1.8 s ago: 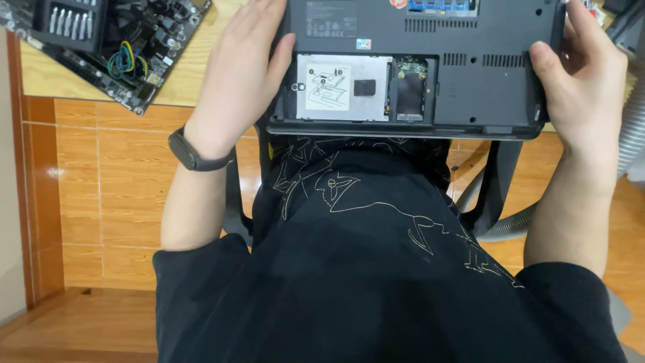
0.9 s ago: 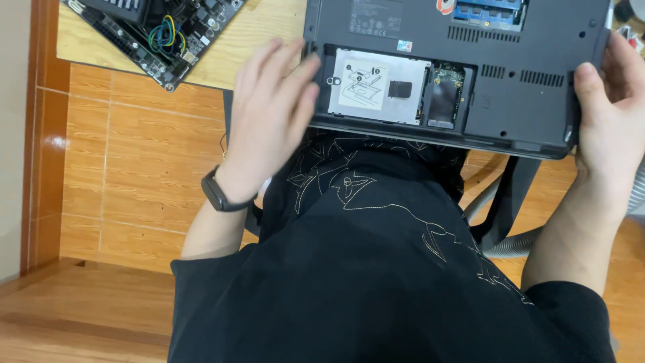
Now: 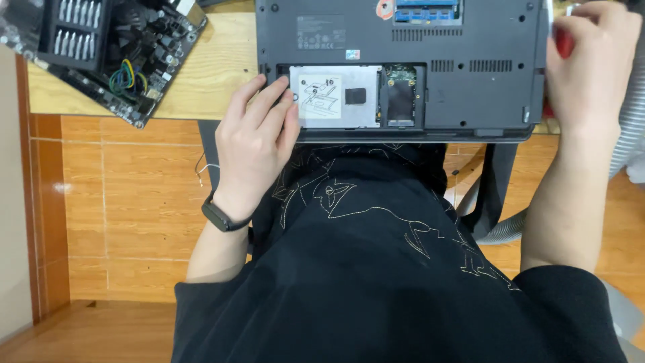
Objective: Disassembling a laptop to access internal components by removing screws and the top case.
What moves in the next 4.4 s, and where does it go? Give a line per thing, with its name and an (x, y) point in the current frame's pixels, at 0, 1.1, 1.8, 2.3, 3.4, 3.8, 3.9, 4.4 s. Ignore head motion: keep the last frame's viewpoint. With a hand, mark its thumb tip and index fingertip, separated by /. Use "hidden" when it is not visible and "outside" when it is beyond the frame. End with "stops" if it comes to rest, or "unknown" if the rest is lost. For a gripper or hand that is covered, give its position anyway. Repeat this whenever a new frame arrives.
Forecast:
silver precision screwdriver: hidden (330, 35) (295, 62) (295, 60) (282, 56) (277, 55) (277, 53) (281, 69)
left hand: (290, 104)/(286, 94) (284, 108)/(281, 88) (284, 112)/(277, 89) (283, 112)/(279, 89) (288, 54)/(292, 29) (278, 58)/(279, 33) (279, 58)/(286, 34) (279, 76)/(295, 61)
right hand: (556, 51)/(563, 35) (334, 51)/(328, 15) (299, 73)/(295, 45) (299, 71)/(296, 44) (278, 92)/(277, 64) (279, 87)/(290, 67) (279, 89)/(289, 71) (281, 104)/(279, 77)

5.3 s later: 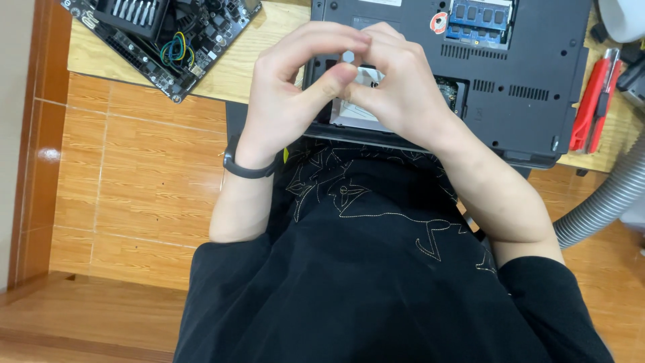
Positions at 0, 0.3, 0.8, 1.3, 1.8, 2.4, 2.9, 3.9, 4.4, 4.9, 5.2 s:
silver precision screwdriver: (347, 61) (346, 57) (345, 56) (344, 57) (343, 58) (342, 60) (341, 64) (334, 58) (337, 57) (352, 49) (423, 43)
left hand: (353, 68)/(358, 53) (350, 62)/(355, 51) (349, 61)/(355, 52) (347, 61)/(351, 52) (345, 64)/(351, 57) (343, 64)/(349, 57) (344, 70)/(350, 56) (337, 62)/(345, 45) (337, 64)/(346, 48) (330, 59)/(337, 33) (332, 101)/(330, 85)
right hand: (335, 86)/(343, 63) (335, 90)/(336, 69) (333, 86)/(341, 61) (334, 87)/(335, 59) (333, 86)/(337, 61) (333, 87)/(332, 58) (335, 87)/(346, 67) (325, 84)/(339, 61) (332, 86)/(337, 64) (343, 71)/(338, 53) (419, 46)/(412, 29)

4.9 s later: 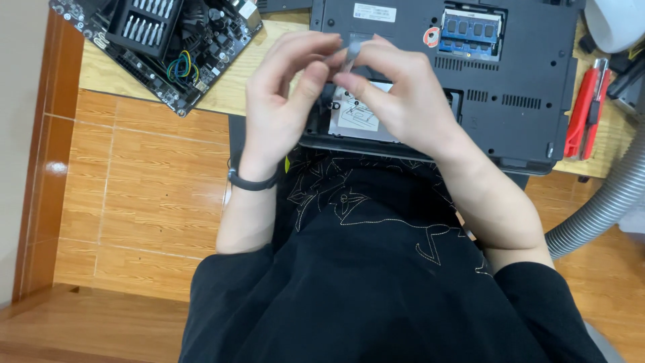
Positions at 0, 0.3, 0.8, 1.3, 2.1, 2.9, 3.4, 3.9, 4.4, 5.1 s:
silver precision screwdriver: (349, 61) (417, 53) (464, 81) (462, 79) (460, 80) (464, 92) (492, 81) (390, 115) (395, 125) (386, 120)
silver hard drive caddy: (363, 113) (363, 113) (363, 113) (363, 113) (373, 102) (383, 101) (373, 79) (419, 81) (422, 85) (404, 86)
left hand: (328, 70)/(334, 46) (331, 110)/(329, 95) (328, 110)/(322, 103) (327, 108)/(319, 103) (323, 103)/(315, 99) (337, 98)/(331, 81) (335, 90)/(310, 29) (343, 90)/(350, 62) (332, 83)/(338, 76) (336, 91)/(339, 74)
right hand: (341, 82)/(336, 64) (412, 56)/(405, 40) (459, 80)/(455, 77) (458, 78)/(454, 76) (455, 79)/(451, 76) (461, 85)/(467, 56) (455, 92)/(453, 67) (383, 132)/(395, 50) (387, 132)/(401, 61) (379, 125)/(392, 58)

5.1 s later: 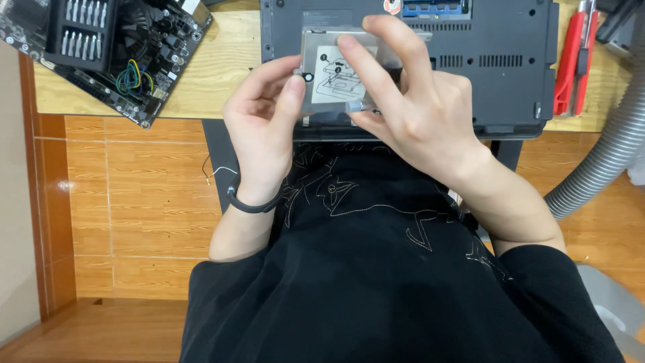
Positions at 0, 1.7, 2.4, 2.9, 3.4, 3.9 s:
silver precision screwdriver: (356, 106) hidden (411, 159) (547, 94) (600, 73) (584, 71)
silver hard drive caddy: (359, 71) hidden (235, 69) (201, 86) (209, 79) (206, 84)
left hand: (298, 83)/(300, 63) (347, 112)/(363, 95) (201, 87)/(196, 67) (170, 95)/(167, 74) (189, 107)/(167, 72) (183, 98)/(169, 68)

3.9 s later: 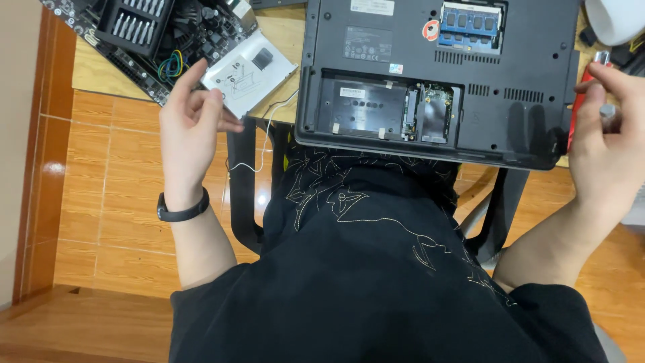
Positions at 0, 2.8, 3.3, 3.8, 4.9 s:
black and silver laptop: (435, 65) (435, 65) (435, 65) (435, 65) (422, 74)
right hand: (595, 88)/(594, 76) (566, 151)/(547, 151) (528, 158)/(518, 157) (515, 169)/(505, 177) (419, 173)/(430, 144)

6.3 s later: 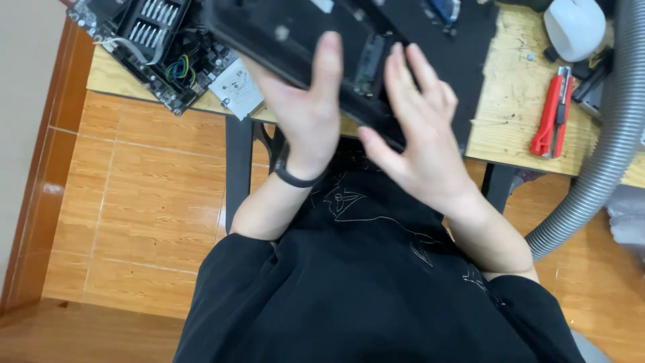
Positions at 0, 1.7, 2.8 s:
black and silver laptop: (368, 48) (460, 81) (418, 91)
left hand: (333, 46)/(260, 18) (553, 188)/(614, 185) (461, 177)/(486, 158)
right hand: (366, 132)/(396, 55) (641, 134)/(627, 121) (541, 91)/(559, 59)

